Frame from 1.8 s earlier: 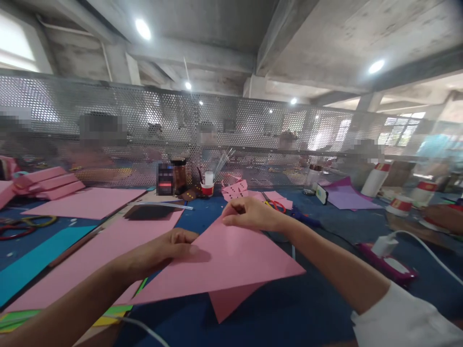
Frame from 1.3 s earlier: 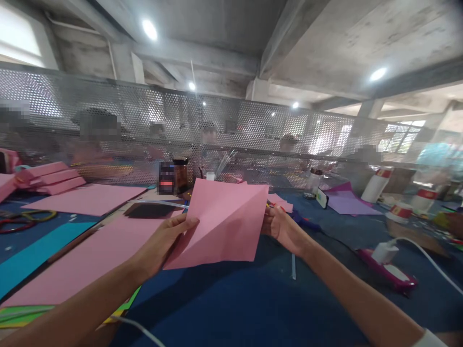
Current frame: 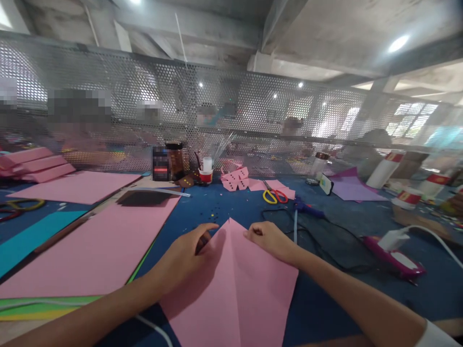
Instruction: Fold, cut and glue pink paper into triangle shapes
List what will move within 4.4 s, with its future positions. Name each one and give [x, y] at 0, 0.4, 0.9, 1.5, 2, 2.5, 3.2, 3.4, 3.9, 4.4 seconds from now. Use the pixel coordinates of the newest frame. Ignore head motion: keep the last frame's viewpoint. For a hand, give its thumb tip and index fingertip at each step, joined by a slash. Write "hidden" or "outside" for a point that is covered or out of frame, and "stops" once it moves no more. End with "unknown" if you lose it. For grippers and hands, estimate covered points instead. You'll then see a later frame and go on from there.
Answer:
left hand: [214, 247]/[218, 229] [220, 258]/[235, 244] [229, 255]/[237, 239] [223, 259]/[236, 240] [223, 259]/[236, 241] [222, 260]/[235, 242] [220, 258]/[235, 240] [221, 258]/[235, 242] [220, 260]/[236, 242] [223, 266]/[234, 242]
right hand: [244, 232]/[254, 244] [247, 233]/[253, 243] [250, 234]/[254, 244] [240, 228]/[244, 238] [237, 225]/[242, 234] [237, 225]/[243, 235] [237, 226]/[244, 237] [240, 230]/[244, 236] stops

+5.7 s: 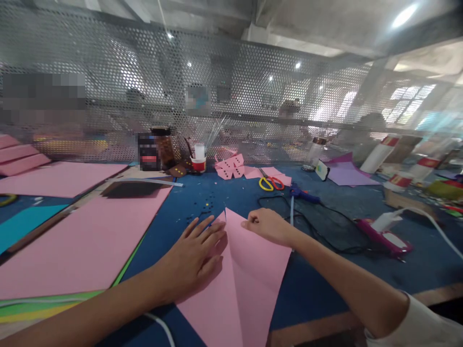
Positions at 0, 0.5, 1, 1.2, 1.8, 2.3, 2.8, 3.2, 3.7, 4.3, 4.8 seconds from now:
pink paper sheet: [233, 275] [233, 274] [234, 265] [234, 266] [236, 264] [234, 263] [235, 263] [234, 263] [232, 256] stops
left hand: [216, 255]/[229, 233] [218, 255]/[230, 231] [221, 262]/[233, 237] [222, 261]/[234, 238] [222, 261]/[236, 237] [223, 270]/[236, 242] [222, 270]/[235, 244] [222, 270]/[235, 244] [223, 270]/[236, 240] stops
right hand: [243, 222]/[252, 230] [245, 224]/[253, 230] [245, 218]/[253, 224] [247, 220]/[257, 227] [250, 224]/[260, 229] [251, 225]/[261, 229] [250, 222]/[260, 230] [250, 222]/[261, 230] [250, 217]/[262, 227] [251, 222]/[265, 228] [253, 226]/[267, 229]

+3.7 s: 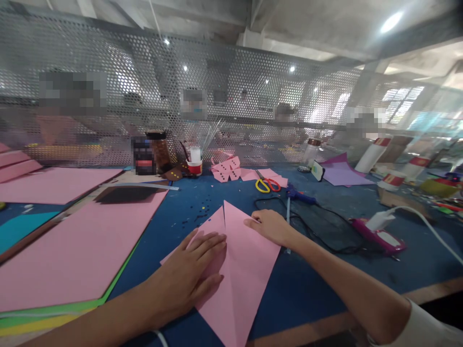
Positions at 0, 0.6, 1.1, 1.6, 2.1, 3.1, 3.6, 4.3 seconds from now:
pink paper sheet: [229, 260] [230, 259] [230, 258] [232, 257] [234, 256] [234, 257] [234, 259] [233, 251]
left hand: [219, 274]/[232, 243] [219, 275]/[232, 244] [221, 274]/[233, 243] [220, 277]/[233, 247] [221, 276]/[236, 249] [220, 276]/[237, 253] [212, 254]/[220, 226] [207, 238]/[204, 212]
right hand: [246, 220]/[258, 229] [248, 225]/[262, 230] [249, 228]/[263, 231] [250, 225]/[261, 227] [251, 226]/[263, 229] [265, 228]/[276, 234] [262, 222]/[267, 227] [268, 209]/[271, 212]

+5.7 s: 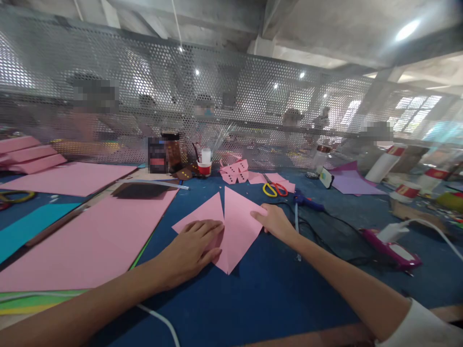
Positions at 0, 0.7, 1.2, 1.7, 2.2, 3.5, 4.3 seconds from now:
left hand: [219, 248]/[227, 228] [219, 249]/[229, 228] [219, 251]/[230, 229] [219, 250]/[230, 229] [217, 249]/[229, 238] [216, 256]/[231, 245] [218, 258]/[231, 254]
right hand: [253, 213]/[260, 220] [254, 214]/[259, 219] [254, 220]/[256, 229] [255, 221]/[258, 231] [256, 224]/[259, 232] [252, 226]/[258, 235] [251, 230]/[258, 237]

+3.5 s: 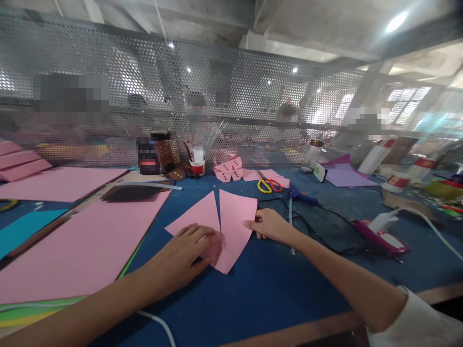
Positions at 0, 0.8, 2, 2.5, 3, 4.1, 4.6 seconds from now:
pink paper sheet: [223, 229] [224, 230] [212, 225] [210, 226] [209, 226] [204, 225] [203, 226]
left hand: [210, 254]/[225, 243] [211, 256]/[225, 252] [212, 260]/[223, 258] [210, 261]/[224, 263] [210, 262]/[221, 269] [204, 268]/[229, 271] [202, 268]/[232, 272]
right hand: [246, 223]/[252, 231] [245, 227]/[253, 234] [244, 234]/[252, 234] [246, 236]/[252, 232] [243, 237]/[251, 233] [247, 241]/[249, 233] [249, 241]/[250, 234]

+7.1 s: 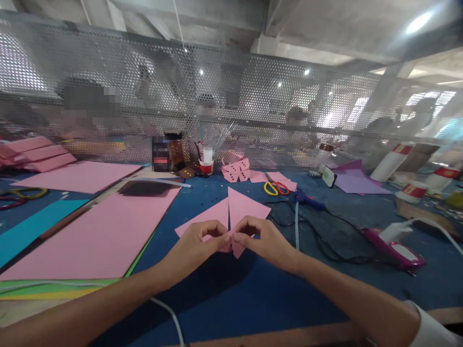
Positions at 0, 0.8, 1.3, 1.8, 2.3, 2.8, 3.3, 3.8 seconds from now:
pink paper triangle: [245, 208] [240, 220] [239, 206] stops
left hand: [234, 236]/[230, 245] [225, 227]/[222, 237] [220, 229]/[220, 235] [218, 230]/[218, 238] [216, 232]/[216, 242] [213, 236]/[214, 240] [212, 238]/[214, 241] [211, 240]/[211, 246]
right hand: [232, 237]/[234, 237] [243, 217]/[242, 219] [220, 223]/[219, 225] [221, 229]/[218, 230] [223, 232]/[218, 233] [223, 235]/[218, 235] [223, 237]/[219, 237] [222, 240]/[218, 239]

